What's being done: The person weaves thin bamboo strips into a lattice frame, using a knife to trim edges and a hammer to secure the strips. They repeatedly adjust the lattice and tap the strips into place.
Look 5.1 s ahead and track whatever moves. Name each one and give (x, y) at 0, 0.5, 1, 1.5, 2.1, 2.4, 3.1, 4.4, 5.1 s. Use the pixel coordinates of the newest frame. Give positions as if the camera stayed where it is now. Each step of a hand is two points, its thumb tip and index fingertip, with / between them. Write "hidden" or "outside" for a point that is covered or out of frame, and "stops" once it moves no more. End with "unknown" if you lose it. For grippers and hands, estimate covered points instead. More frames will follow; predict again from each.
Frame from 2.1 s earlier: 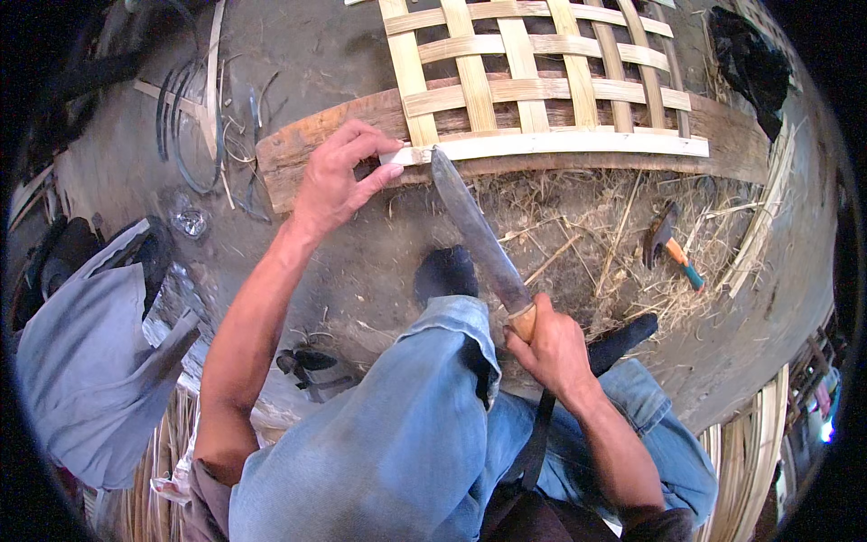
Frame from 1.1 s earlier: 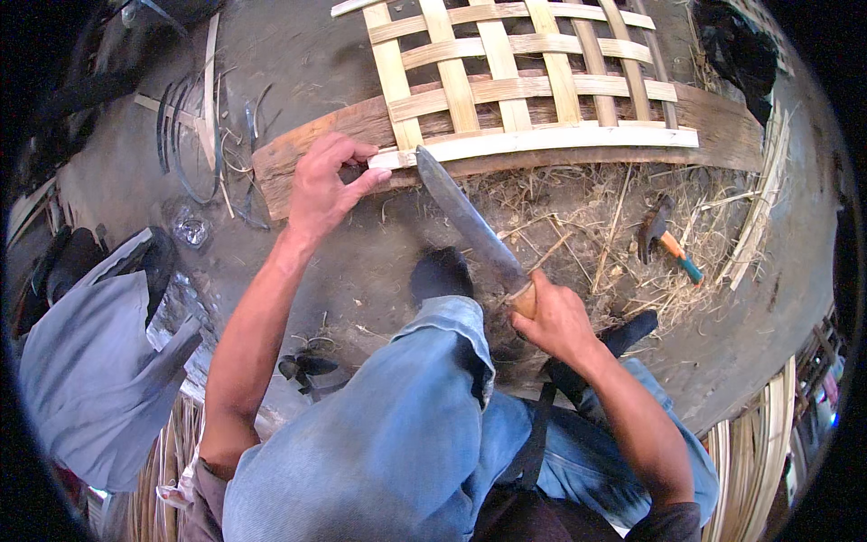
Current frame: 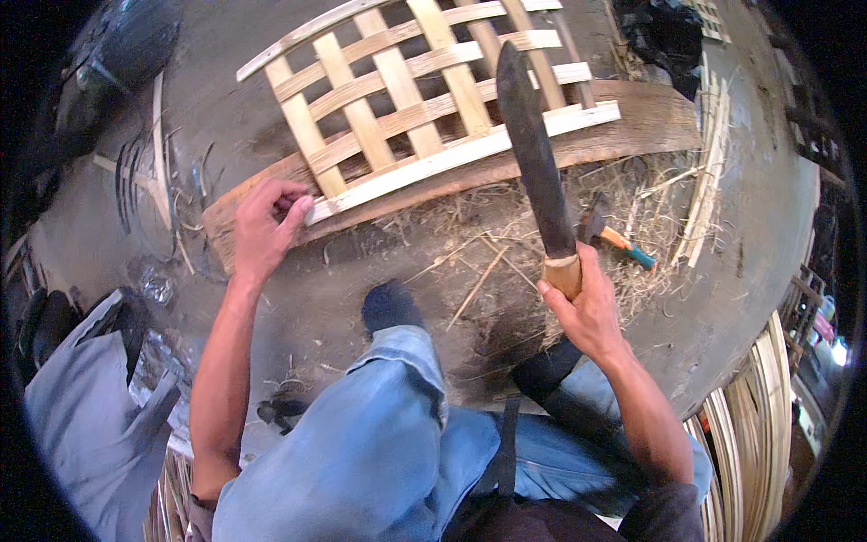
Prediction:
woven bamboo lattice panel: (428, 84) (424, 83) (438, 87) (416, 80) (404, 104) (336, 114) (137, 159) (424, 102) (585, 110)
large knife with wooden handle: (542, 183) (421, 233) (506, 218) (574, 183) (585, 136) (548, 123) (473, 136) (477, 175) (484, 166)
left hand: (306, 201)/(300, 194) (301, 103)/(307, 99) (311, 115)/(317, 106) (320, 223)/(317, 190) (218, 266)/(230, 252) (165, 78)/(213, 74) (47, 373)/(48, 292) unknown
right hand: (540, 284)/(562, 245) (436, 309)/(455, 289) (479, 297)/(505, 274) (490, 214)/(520, 191) (510, 231)/(520, 178) (487, 238)/(497, 179) (483, 252)/(502, 196) (485, 263)/(513, 203) (486, 264)/(517, 202)

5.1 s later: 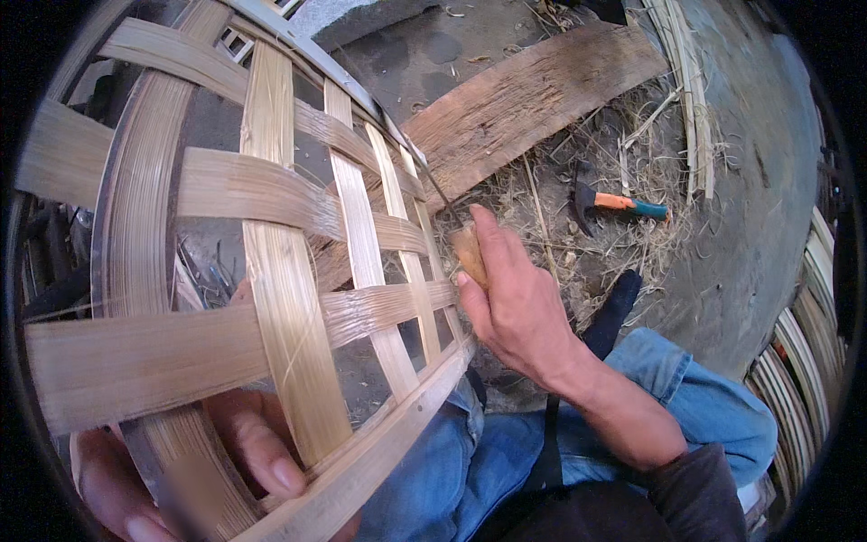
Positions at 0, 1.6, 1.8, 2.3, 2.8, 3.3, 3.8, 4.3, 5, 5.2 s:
woven bamboo lattice panel: (278, 224) (258, 203) (256, 202) (241, 237) (242, 237) (241, 235) (243, 234) (242, 237) (238, 245) (243, 245)
large knife with wooden handle: (436, 190) (419, 158) (424, 195) (405, 163) (437, 188) (436, 200) (450, 194) (436, 157) (441, 179) (451, 191)
right hand: (469, 281)/(481, 211) (444, 255)/(458, 199) (435, 254)/(449, 200) (448, 266)/(463, 198) (468, 261)/(478, 205) (466, 270)/(477, 215) (475, 269)/(486, 214) (463, 231)/(472, 215) (470, 269)/(490, 252) (477, 265)/(492, 250)

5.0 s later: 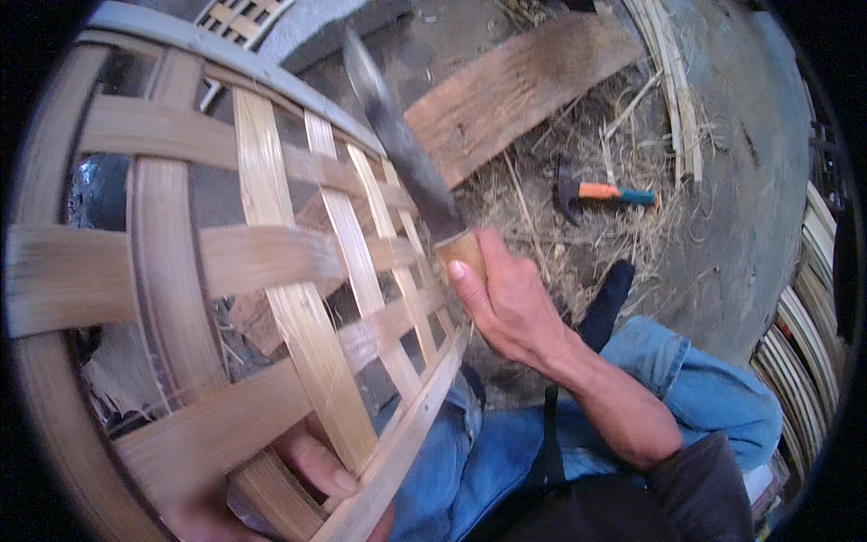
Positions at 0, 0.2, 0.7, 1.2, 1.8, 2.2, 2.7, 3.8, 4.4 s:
woven bamboo lattice panel: (233, 257) (237, 257) (241, 250) (201, 233) (322, 201) (330, 205) (294, 165) (356, 140) (386, 128)
large knife with wooden handle: (423, 183) (433, 194) (452, 209) (453, 164) (520, 108) (496, 106) (522, 87) (524, 132) (433, 227)
left hand: outside/(423, 522) outside/(375, 492) outside/(373, 540) (106, 411)/(89, 365) (202, 242)/(216, 224) (214, 228)/(231, 218) (185, 83)/(214, 85) (214, 168)/(212, 149) (364, 284)/(384, 282)
right hand: (456, 269)/(475, 250) (462, 264)/(478, 249) (472, 271)/(490, 256) (486, 218)/(499, 208) (547, 175)/(552, 148) (542, 177)/(545, 141) (468, 162)/(498, 135) (520, 236)/(538, 179) (500, 284)/(497, 237)

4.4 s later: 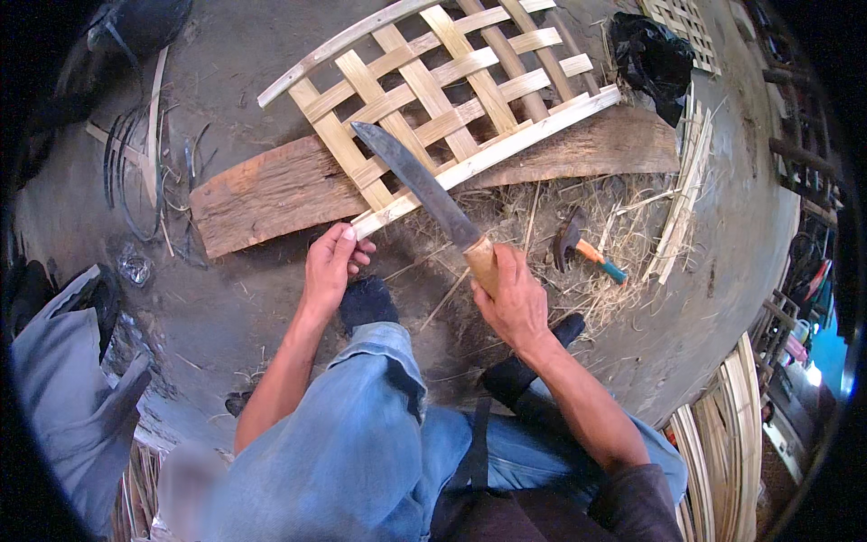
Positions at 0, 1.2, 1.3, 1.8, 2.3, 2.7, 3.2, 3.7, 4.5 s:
large knife with wooden handle: (440, 206) (495, 199) (501, 186) (434, 232) (450, 221) (468, 213) (463, 215) (491, 200) (505, 184)
left hand: (350, 227)/(365, 235) (354, 225)/(363, 241) (354, 226)/(364, 242) (363, 227)/(372, 240) (370, 221)/(376, 238) (374, 219)/(380, 236) (370, 225)/(377, 236) (376, 222)/(383, 237) (366, 220)/(373, 234)
right hand: (475, 287)/(496, 244) (519, 275)/(545, 240) (513, 276)/(541, 240) (493, 283)/(512, 248) (500, 280)/(519, 245) (501, 281)/(520, 252) (507, 283)/(526, 247) (512, 271)/(533, 239) (514, 270)/(538, 238)

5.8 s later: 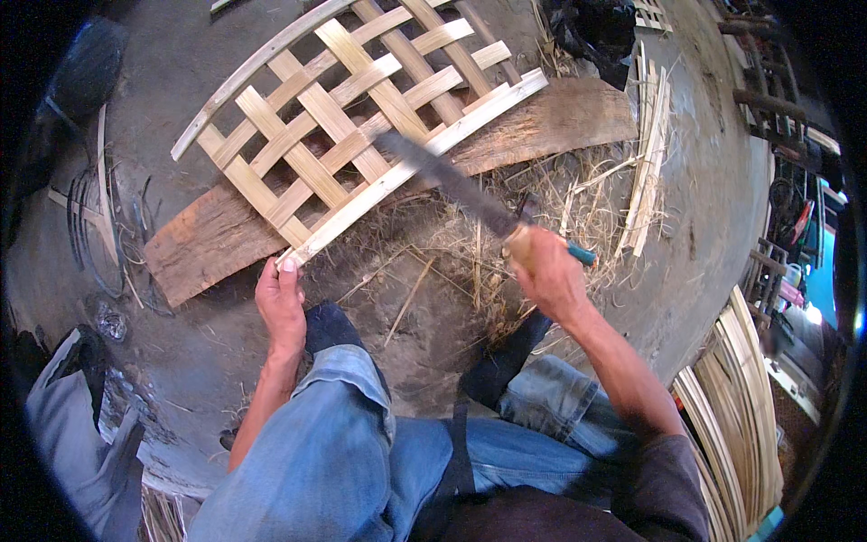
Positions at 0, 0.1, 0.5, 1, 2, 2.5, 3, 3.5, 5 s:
woven bamboo lattice panel: (355, 119) (357, 117) (356, 118) (354, 118) (347, 127) (348, 127) (356, 118) (363, 107) (415, 25)
large knife with wooden handle: (471, 198) (545, 162) (465, 211) (471, 204) (532, 162) (518, 171) (599, 135) (589, 130) (589, 130)
hammer with orange and teal handle: (569, 247) (569, 247) (569, 247) (569, 247) (569, 247) (569, 247) (569, 247) (541, 237) (423, 221)
left hand: (287, 256)/(300, 264) (287, 258)/(298, 265) (287, 260)/(298, 266) (288, 262)/(300, 270) (276, 268)/(287, 279) (280, 269)/(291, 279) (283, 269)/(297, 276) (314, 249)/(324, 261) (348, 145)/(320, 149)
right hand: (519, 258)/(541, 224) (531, 249)/(556, 218) (516, 269)/(534, 235) (513, 273)/(530, 238) (550, 233)/(567, 206) (538, 247)/(559, 219) (594, 190)/(616, 171) (556, 250)/(557, 227) (435, 232)/(444, 217)

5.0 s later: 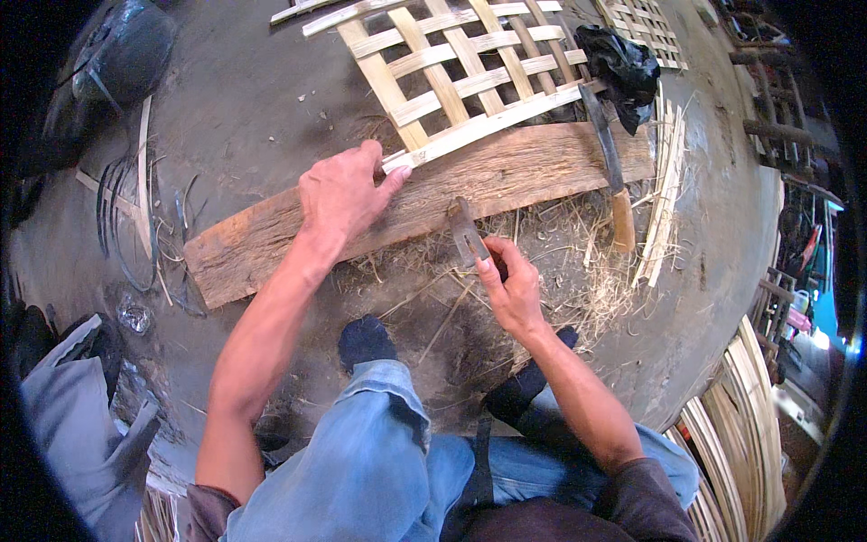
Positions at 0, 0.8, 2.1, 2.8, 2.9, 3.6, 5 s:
large knife with wooden handle: (611, 165) (611, 165) (515, 198) (513, 205) (513, 205) (514, 202) (631, 212)
hammer with orange and teal handle: (474, 247) (491, 272) (501, 269) stops
left hand: (400, 171)/(372, 173) (404, 171)/(389, 154) (396, 172)/(385, 154) (396, 173)/(385, 158) (397, 174)/(385, 158) (394, 170)/(383, 155) (399, 171)/(387, 152)
right hand: (475, 258)/(482, 245) (492, 283)/(496, 268) (567, 252)/(576, 221) (572, 260)/(576, 245) (572, 262)/(575, 247) (570, 265)/(587, 238) (624, 260)/(638, 248)

